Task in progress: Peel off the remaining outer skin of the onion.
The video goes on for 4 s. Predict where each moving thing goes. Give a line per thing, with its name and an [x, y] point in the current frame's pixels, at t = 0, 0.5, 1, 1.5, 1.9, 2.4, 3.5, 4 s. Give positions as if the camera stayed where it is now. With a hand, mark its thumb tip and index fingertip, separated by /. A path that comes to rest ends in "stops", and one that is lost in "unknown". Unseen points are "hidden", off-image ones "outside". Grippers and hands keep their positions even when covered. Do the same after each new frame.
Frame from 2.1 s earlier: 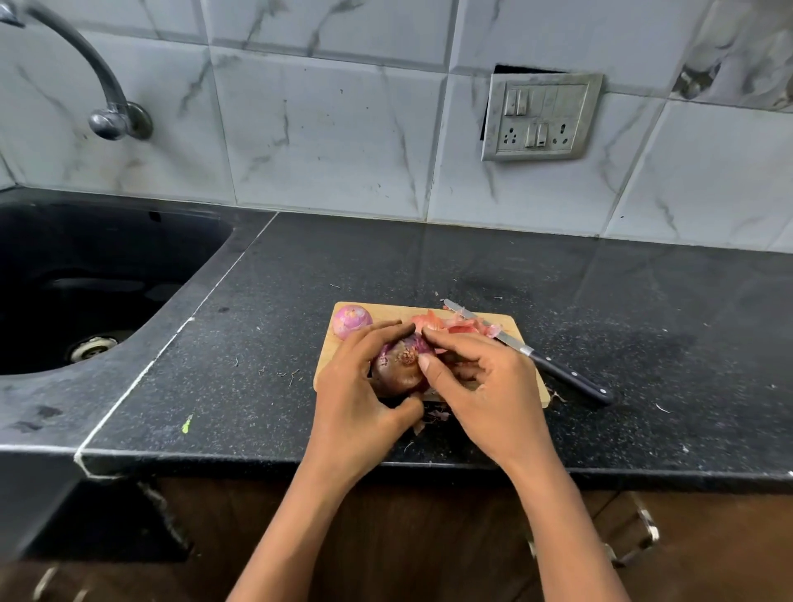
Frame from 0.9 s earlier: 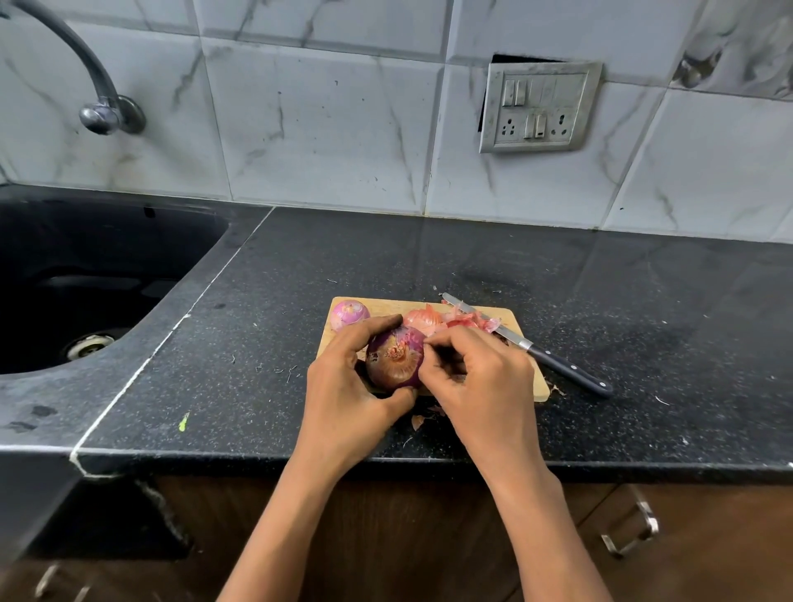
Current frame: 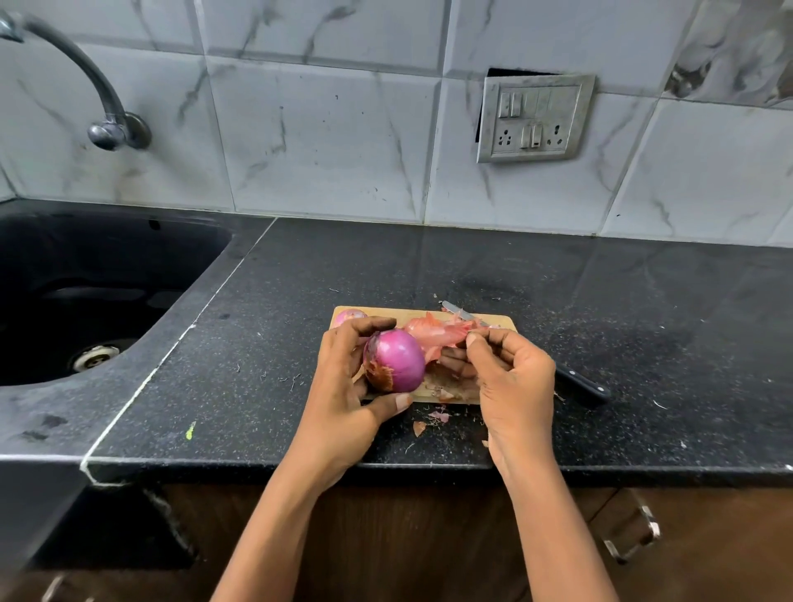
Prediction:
large red onion: [394, 361] [398, 363] [410, 365] [415, 370] [414, 371] [409, 370] [377, 357] [384, 358]
left hand: [413, 405]/[396, 328] [411, 401]/[396, 326] [442, 400]/[404, 330] [439, 403]/[408, 334] [440, 405]/[409, 336] [431, 411]/[405, 334] [353, 333]/[390, 331] [361, 332]/[392, 335]
right hand: [470, 336]/[463, 335] [421, 344]/[437, 312] [425, 354]/[431, 332] [436, 343]/[443, 372] [439, 344]/[430, 343] [458, 343]/[450, 344] [393, 366]/[393, 335] [414, 352]/[412, 337]

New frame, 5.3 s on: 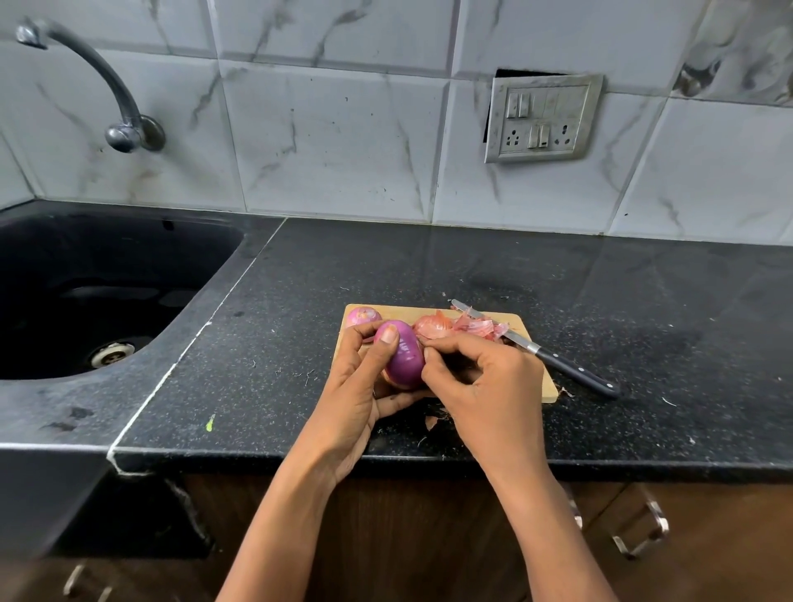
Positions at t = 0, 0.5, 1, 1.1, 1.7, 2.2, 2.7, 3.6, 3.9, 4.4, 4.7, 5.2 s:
large red onion: [400, 354] [398, 358] [392, 362] [391, 361] [397, 361] [400, 362] [404, 355] [415, 357] [416, 356] [425, 365] [420, 361] [417, 367]
left hand: [396, 333]/[400, 327] [384, 331]/[410, 337] [370, 328]/[407, 348] [369, 328]/[407, 348] [383, 331]/[419, 343] [386, 331]/[417, 350] [437, 371]/[402, 318] [433, 387]/[407, 330] [435, 391]/[411, 323] [445, 402]/[421, 325] [442, 396]/[412, 327] [448, 407]/[404, 341]
right hand: [430, 352]/[423, 339] [442, 349]/[435, 348] [468, 348]/[460, 319] [469, 344]/[457, 315] [414, 347]/[414, 344] [465, 348]/[453, 328] [435, 356]/[427, 325] [418, 359]/[429, 320] [435, 369]/[436, 324] [439, 357]/[434, 330] [445, 368]/[438, 331] [447, 368]/[433, 334]

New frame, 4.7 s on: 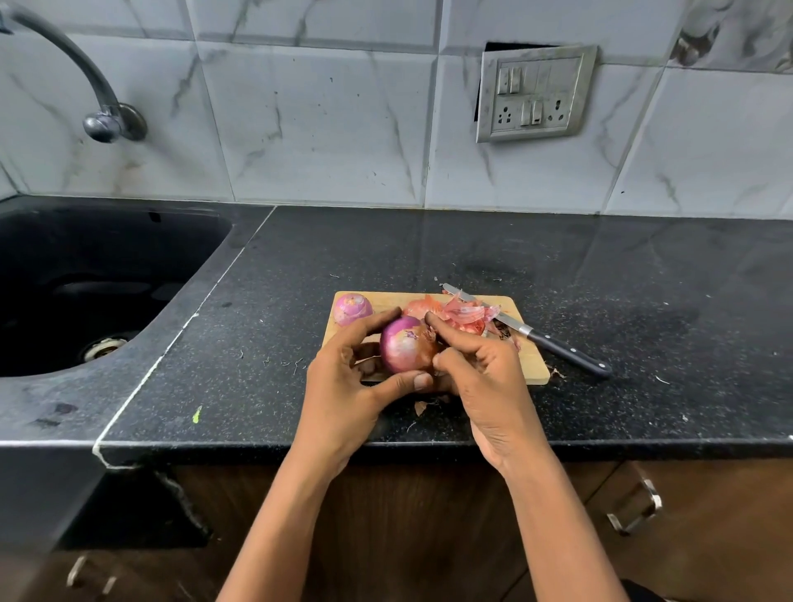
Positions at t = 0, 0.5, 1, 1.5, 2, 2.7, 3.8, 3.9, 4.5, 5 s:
large red onion: [408, 346] [405, 352] [403, 353] [403, 354] [399, 357] [398, 360] [393, 356] [395, 358] [396, 353] [404, 352]
piece of onion skin: hidden hidden hidden hidden hidden hidden hidden hidden [408, 369] [422, 354]
left hand: [430, 381]/[399, 312] [436, 392]/[391, 327] [436, 392]/[389, 328] [433, 394]/[383, 333] [428, 406]/[396, 320] [414, 407]/[402, 325] [429, 399]/[394, 322] [430, 400]/[395, 319] [426, 384]/[388, 320] [420, 388]/[406, 309]
right hand: [434, 353]/[426, 316] [435, 353]/[421, 318] [424, 345]/[418, 318] [420, 344]/[421, 318] [421, 349]/[418, 327] [422, 346]/[410, 338] [412, 359]/[420, 345] [422, 354]/[422, 351] [419, 376]/[417, 381] [438, 348]/[430, 339]

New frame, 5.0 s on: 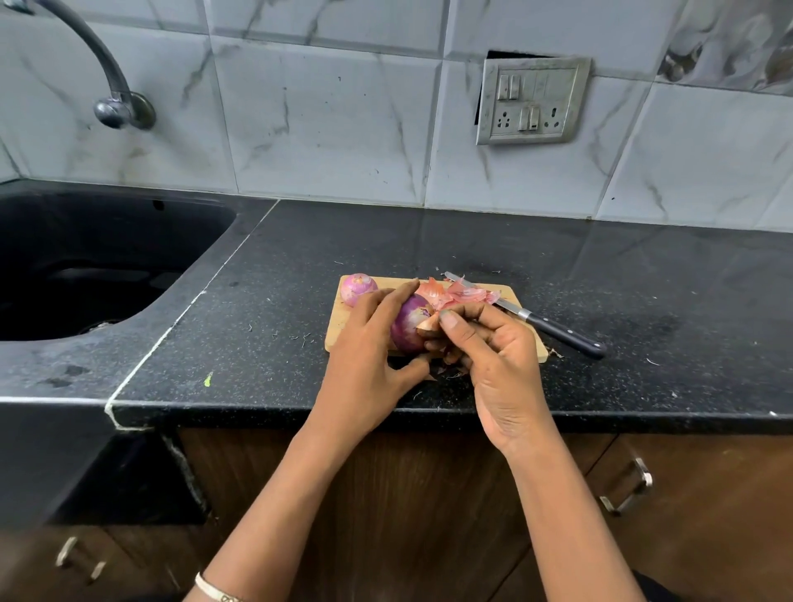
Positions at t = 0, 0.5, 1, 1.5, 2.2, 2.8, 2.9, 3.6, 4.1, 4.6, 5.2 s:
large red onion: [411, 325] [419, 321] [416, 321] [412, 322] [400, 317] [402, 318] [402, 318] [393, 316] [395, 317] [391, 316] [384, 314]
piece of onion skin: [430, 323] [437, 300] [455, 283] hidden hidden hidden hidden hidden hidden hidden hidden
left hand: [426, 360]/[415, 284] [442, 352]/[414, 291] [436, 355]/[411, 292] [423, 351]/[409, 292] [412, 348]/[395, 289] [420, 353]/[397, 289] [420, 353]/[396, 290] [417, 348]/[380, 295] [418, 350]/[380, 292] [417, 352]/[378, 292] [414, 333]/[385, 282]
right hand: [447, 316]/[438, 311] [453, 302]/[449, 299] [467, 298]/[471, 293] [406, 319]/[407, 296] [408, 322]/[408, 301] [427, 305]/[422, 300] [429, 303]/[424, 299] [407, 310]/[413, 295] [427, 292]/[423, 292] [407, 307]/[410, 292] [403, 320]/[404, 307]

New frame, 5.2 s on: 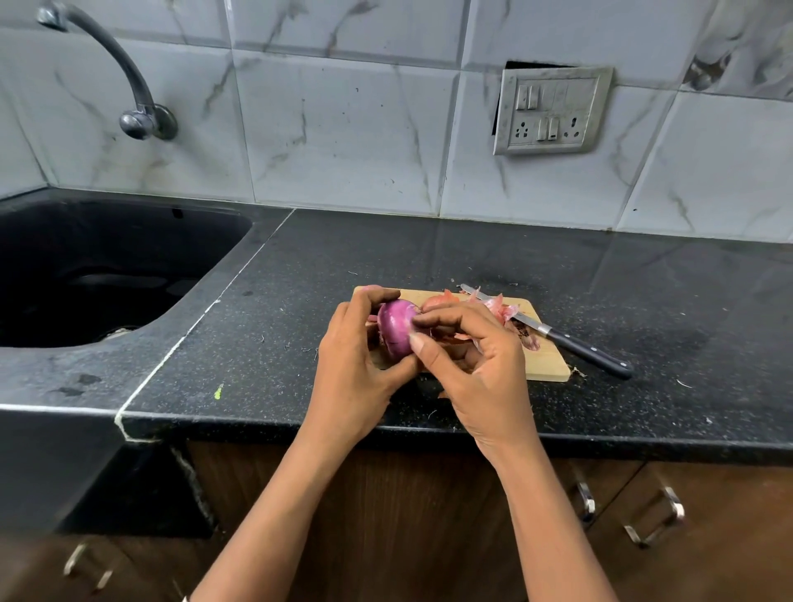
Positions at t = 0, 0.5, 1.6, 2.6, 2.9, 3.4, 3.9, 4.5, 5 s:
left hand: [430, 349]/[400, 295] [433, 362]/[404, 300] [439, 361]/[400, 299] [435, 363]/[396, 299] [434, 360]/[390, 296] [416, 343]/[384, 293] [402, 344]/[387, 291] [395, 343]/[392, 295] [399, 350]/[391, 295]
right hand: [419, 335]/[420, 322] [425, 335]/[425, 330] [430, 338]/[429, 329] [432, 334]/[424, 329] [434, 329]/[427, 326] [454, 315]/[447, 312] [428, 311]/[425, 300] [429, 324]/[430, 315] [418, 329]/[419, 322]

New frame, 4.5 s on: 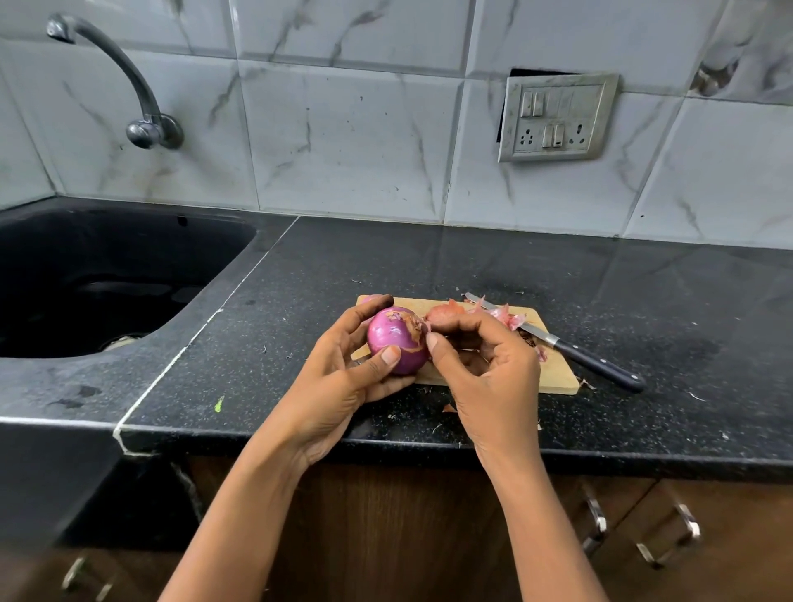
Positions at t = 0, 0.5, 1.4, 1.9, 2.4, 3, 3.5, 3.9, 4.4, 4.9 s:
left hand: [399, 355]/[396, 305] [403, 362]/[395, 305] [406, 368]/[394, 307] [409, 372]/[397, 308] [425, 377]/[405, 300] [407, 367]/[399, 302] [413, 367]/[391, 305] [411, 365]/[385, 295] [415, 377]/[395, 304] [418, 379]/[400, 308]
right hand: [434, 336]/[434, 327] [422, 340]/[423, 333] [423, 336]/[422, 331] [425, 341]/[422, 336] [431, 344]/[426, 346] [428, 350]/[424, 349] [425, 346]/[414, 352] [438, 340]/[431, 332] [425, 344]/[417, 330] [430, 343]/[424, 338]

